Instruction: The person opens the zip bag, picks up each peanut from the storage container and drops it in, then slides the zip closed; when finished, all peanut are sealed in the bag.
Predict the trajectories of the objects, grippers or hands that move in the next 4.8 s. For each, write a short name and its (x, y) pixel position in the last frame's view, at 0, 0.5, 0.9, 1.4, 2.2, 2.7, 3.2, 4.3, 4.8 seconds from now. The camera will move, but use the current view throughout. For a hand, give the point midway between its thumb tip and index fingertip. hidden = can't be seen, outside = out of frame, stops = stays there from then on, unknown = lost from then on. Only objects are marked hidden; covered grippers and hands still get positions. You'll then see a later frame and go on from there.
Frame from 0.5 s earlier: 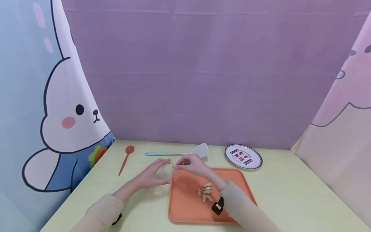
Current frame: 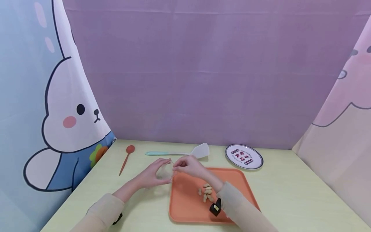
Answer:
peanut in shell: (207, 186) (207, 186) (207, 186) (207, 186) (208, 184) (208, 182) (209, 181) (197, 165) (177, 165)
right hand: (172, 169) (179, 167) (192, 170) (204, 178) (208, 184) (209, 183) (209, 183) (193, 165) (178, 165)

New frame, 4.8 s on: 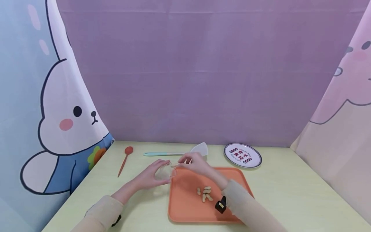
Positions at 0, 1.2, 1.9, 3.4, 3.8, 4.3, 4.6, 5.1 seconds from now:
peanut in shell: (208, 188) (208, 188) (208, 188) (208, 182) (208, 181) (208, 181) (204, 176) (186, 167)
right hand: (177, 165) (181, 168) (201, 176) (208, 182) (207, 182) (208, 182) (204, 177) (184, 167)

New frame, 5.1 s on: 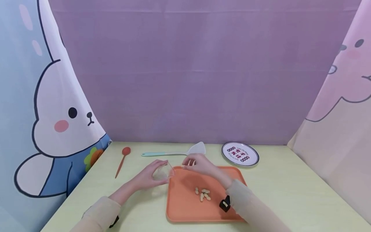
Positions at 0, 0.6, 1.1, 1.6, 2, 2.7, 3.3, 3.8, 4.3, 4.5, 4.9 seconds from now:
peanut in shell: (183, 167) (169, 168) hidden hidden hidden hidden hidden hidden hidden hidden hidden
peanut in shell: (208, 197) (208, 197) (208, 197) (208, 197) (208, 197) (207, 196) (207, 194) (207, 195) (209, 192) (207, 186) (197, 176)
right hand: (182, 167) (166, 168) (168, 169) (184, 172) (196, 178) (205, 197) (207, 196) (208, 197) (209, 195) (206, 188) (195, 178)

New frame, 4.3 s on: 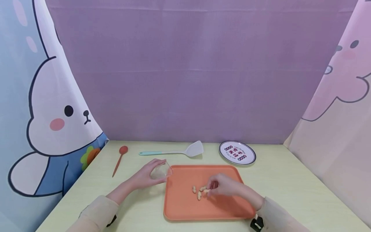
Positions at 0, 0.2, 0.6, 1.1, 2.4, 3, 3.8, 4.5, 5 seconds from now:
peanut in shell: (206, 191) (205, 184) (194, 174) (176, 169) hidden hidden hidden hidden hidden
right hand: (207, 193) (204, 187) (192, 177) (176, 170) (169, 171) (189, 174) (204, 189) (203, 193) (205, 194)

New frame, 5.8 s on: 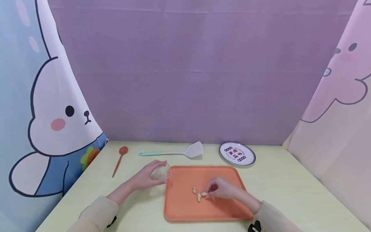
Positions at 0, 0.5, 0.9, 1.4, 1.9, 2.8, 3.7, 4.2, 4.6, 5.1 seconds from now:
peanut in shell: (205, 194) (201, 180) (185, 172) (169, 171) hidden hidden hidden hidden hidden hidden
peanut in shell: (199, 197) (199, 197) (199, 197) (199, 197) (199, 197) (199, 197) (200, 200) (201, 202) (202, 198) (198, 183)
right hand: (205, 196) (200, 182) (184, 173) (169, 172) (167, 172) (194, 180) (198, 198) (202, 203) (203, 199) (197, 185)

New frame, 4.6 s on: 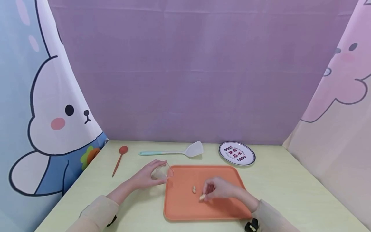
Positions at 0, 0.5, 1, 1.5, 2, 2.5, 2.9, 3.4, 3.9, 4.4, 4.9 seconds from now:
peanut in shell: (202, 197) (198, 182) (183, 171) (170, 169) hidden hidden hidden hidden hidden hidden hidden
right hand: (203, 198) (197, 185) (182, 172) (169, 170) (168, 171) (177, 175) (187, 182) (192, 190) (195, 195) (196, 195) (196, 187)

